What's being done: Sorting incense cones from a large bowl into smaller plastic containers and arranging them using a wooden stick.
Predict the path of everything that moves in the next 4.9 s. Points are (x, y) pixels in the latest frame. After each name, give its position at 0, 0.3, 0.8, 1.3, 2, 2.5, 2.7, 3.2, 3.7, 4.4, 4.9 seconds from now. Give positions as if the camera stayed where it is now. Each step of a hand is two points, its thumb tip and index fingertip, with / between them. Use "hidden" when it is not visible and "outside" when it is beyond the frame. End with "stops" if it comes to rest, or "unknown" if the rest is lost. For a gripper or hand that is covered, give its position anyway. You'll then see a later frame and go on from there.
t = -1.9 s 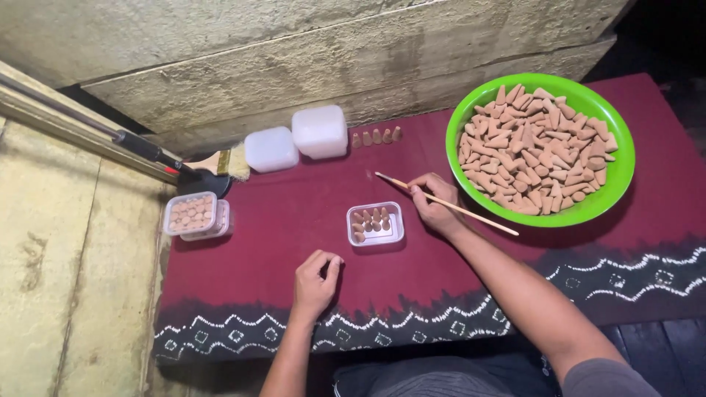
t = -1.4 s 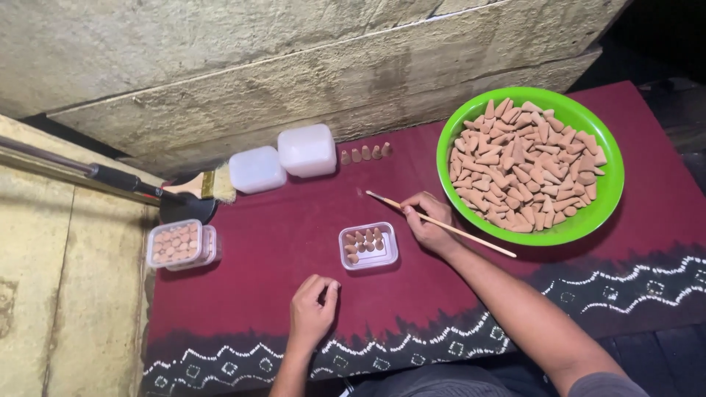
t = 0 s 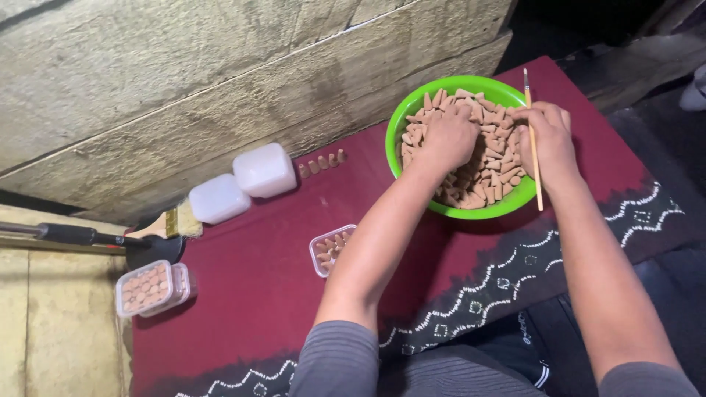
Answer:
thin wooden paintbrush: (533, 140) (530, 141) (532, 141) (538, 142) (540, 140) (539, 141) (539, 142) (539, 142) (511, 144) (481, 204) (516, 177)
left hand: (465, 136)/(468, 137) (467, 127)/(461, 112) (455, 118)/(460, 108) (469, 138)/(472, 119) (509, 172)/(515, 170) (471, 117)/(474, 107) (455, 114)/(466, 81) (448, 114)/(446, 111) (440, 100)/(442, 95) (404, 141)/(403, 136) (437, 109)/(436, 91)
right hand: (526, 129)/(515, 118) (518, 132)/(513, 120) (525, 128)/(515, 120) (534, 129)/(518, 118) (538, 128)/(521, 117) (535, 130)/(520, 118) (533, 132)/(520, 119) (532, 131)/(521, 119) (505, 136)/(502, 122) (464, 185)/(458, 177) (509, 164)/(498, 150)

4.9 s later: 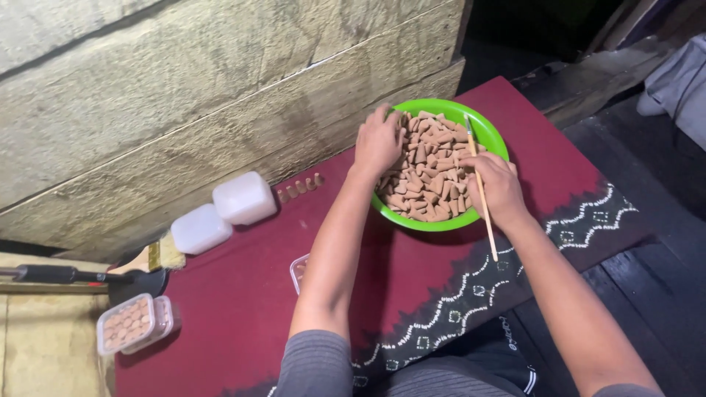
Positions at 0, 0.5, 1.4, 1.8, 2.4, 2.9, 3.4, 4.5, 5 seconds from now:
thin wooden paintbrush: (481, 189) (481, 189) (481, 190) (487, 186) (390, 240) (373, 239) (371, 242) (367, 255) (367, 254)
brown incense cone: hidden hidden (428, 123) (355, 149) (285, 224) stops
left hand: (403, 131)/(400, 115) (401, 124)/(399, 119) (427, 115)/(424, 108) (350, 140)/(357, 133) (282, 224)/(281, 216) (294, 225)/(292, 214) stops
right hand: (473, 177)/(462, 165) (474, 178)/(462, 166) (474, 177)/(463, 166) (475, 171)/(462, 160) (348, 229)/(341, 225) (344, 231)/(337, 222) (339, 232)/(332, 230) (332, 246)/(326, 244) (329, 248)/(324, 245)

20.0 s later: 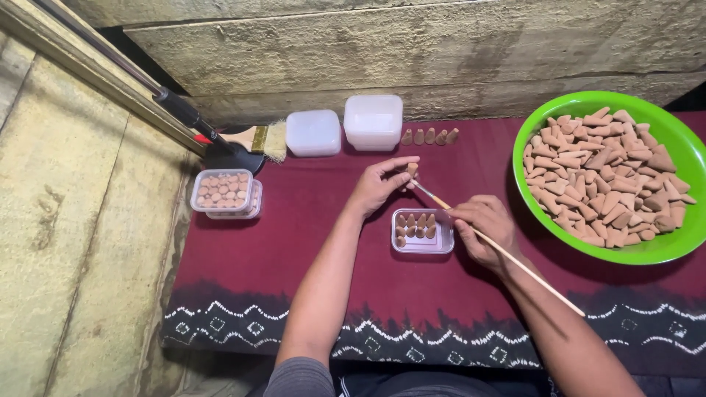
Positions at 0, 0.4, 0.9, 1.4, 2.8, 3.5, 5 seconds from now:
thin wooden paintbrush: (498, 247) (512, 224) (516, 220) (516, 220) (515, 218) (516, 217) outside
brown incense cone: (413, 168) (412, 168) (422, 219) (426, 241) hidden hidden hidden
left hand: (410, 176)/(416, 157) (409, 174)/(410, 156) (422, 210)/(421, 204) (419, 241)/(421, 233) (415, 247)/(415, 242) (415, 247)/(415, 241) (489, 200)/(510, 187)
right hand: (455, 221)/(449, 214) (480, 195)/(470, 192) (483, 193)/(473, 190) (483, 193)/(473, 190) (480, 191)/(471, 189) (481, 191)/(471, 189) (702, 197)/outside

